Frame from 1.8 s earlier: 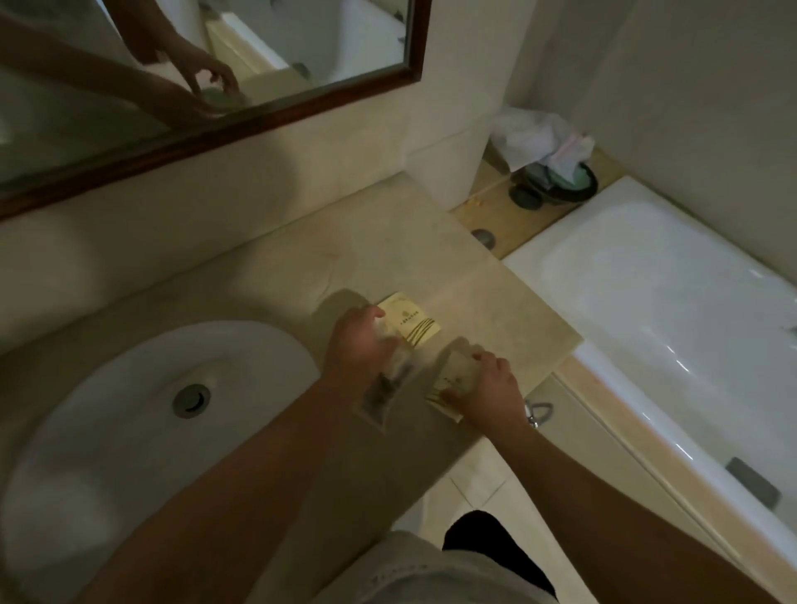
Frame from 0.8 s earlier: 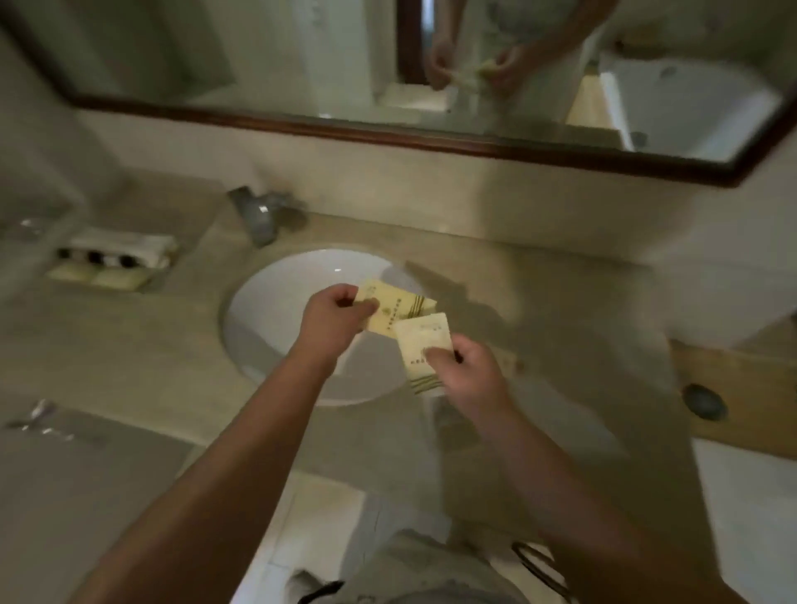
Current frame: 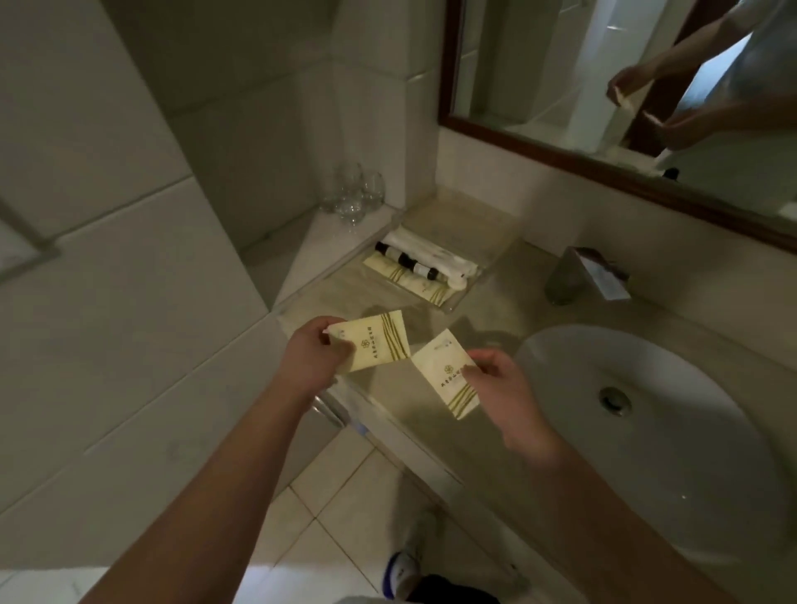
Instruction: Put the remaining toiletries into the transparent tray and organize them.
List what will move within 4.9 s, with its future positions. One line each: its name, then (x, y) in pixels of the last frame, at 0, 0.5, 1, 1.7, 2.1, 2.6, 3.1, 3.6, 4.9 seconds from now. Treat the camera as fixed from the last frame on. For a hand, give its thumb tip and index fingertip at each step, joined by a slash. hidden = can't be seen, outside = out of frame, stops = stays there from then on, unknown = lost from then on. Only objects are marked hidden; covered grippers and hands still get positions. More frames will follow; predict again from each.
yellow striped packet: (370, 341) (373, 286) (391, 289) (401, 292) (390, 281) (391, 279) (380, 272) stops
yellow striped packet: (450, 374) (432, 300) (417, 288) (412, 286) (413, 286) (413, 283) (432, 290) stops
left hand: (347, 347)/(350, 330) (355, 255)/(349, 249) (370, 261)/(381, 253) (390, 267)/(393, 265) (388, 277)/(395, 272) (385, 273)/(392, 271) (414, 278)/(422, 272) (676, 508)/(694, 503) outside
right hand: (466, 370)/(463, 355) (450, 286)/(449, 281) (422, 281)/(430, 271) (414, 286)/(418, 277) (409, 282)/(417, 282) (413, 281)/(416, 283) (458, 300)/(458, 296) (742, 598)/(752, 584) outside

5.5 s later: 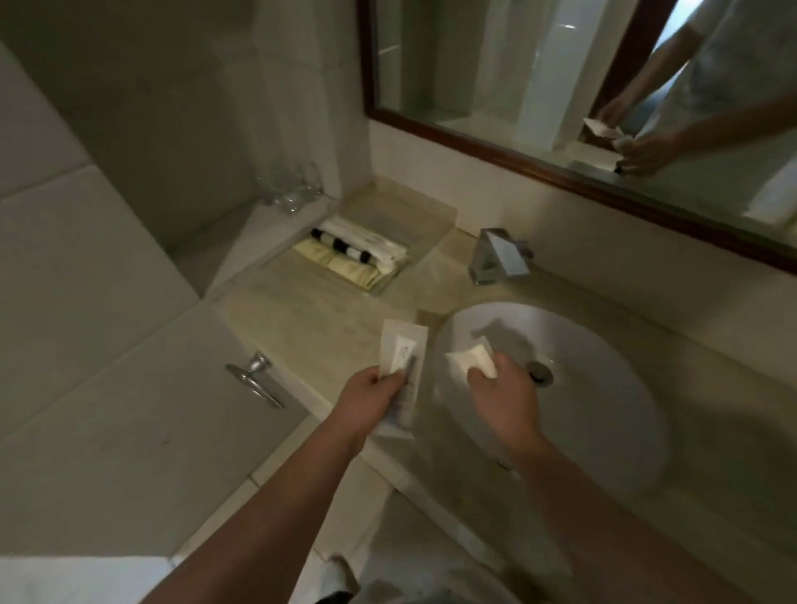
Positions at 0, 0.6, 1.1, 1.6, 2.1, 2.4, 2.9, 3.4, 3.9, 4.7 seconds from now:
clear toiletry sachet: (401, 372) (311, 260) (311, 213) (297, 187) (299, 194) (293, 187) (289, 176) (290, 153) stops
small white wrapped soap: (474, 365) (384, 288) (370, 240) (345, 212) (342, 216) (336, 210) (332, 203) (334, 183) stops
left hand: (404, 374)/(407, 382) (334, 280)/(335, 281) (327, 237)/(322, 253) (328, 260)/(336, 248) (332, 270)/(343, 250) (330, 274)/(340, 245) (324, 265)/(331, 237) (297, 229)/(303, 236) (309, 220)/(311, 227) (318, 219)/(323, 220)
right hand: (476, 370)/(480, 370) (395, 301)/(401, 301) (389, 272)/(393, 273) (380, 248)/(376, 251) (375, 257)/(378, 269) (358, 266)/(372, 266) (360, 261)/(373, 253) (374, 269)/(383, 271) (378, 240)/(402, 268) (387, 240)/(404, 265)

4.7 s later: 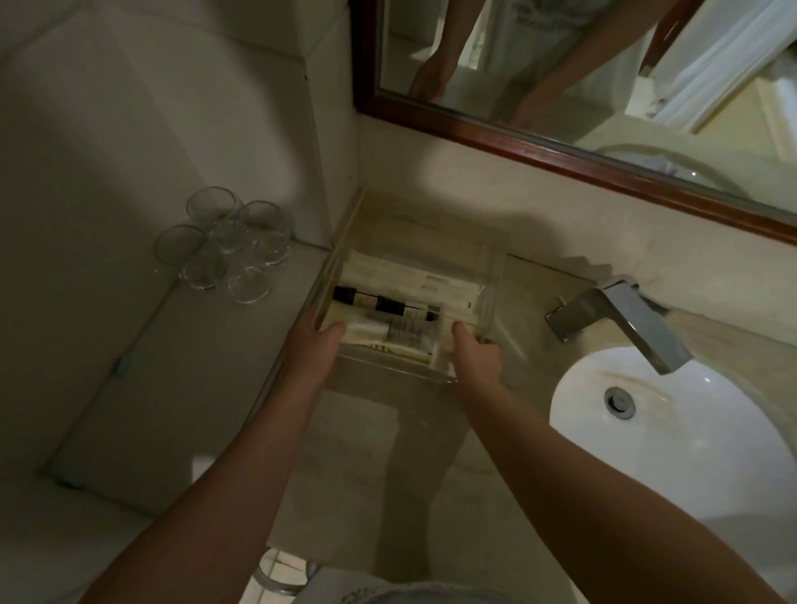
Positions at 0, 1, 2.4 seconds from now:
transparent toiletry tray: (401, 316) (406, 299) (415, 265)
left hand: (344, 325)/(337, 307) (355, 303)/(327, 284) (375, 293)/(327, 267)
right hand: (455, 324)/(474, 342) (447, 338)/(487, 325) (446, 319)/(488, 305)

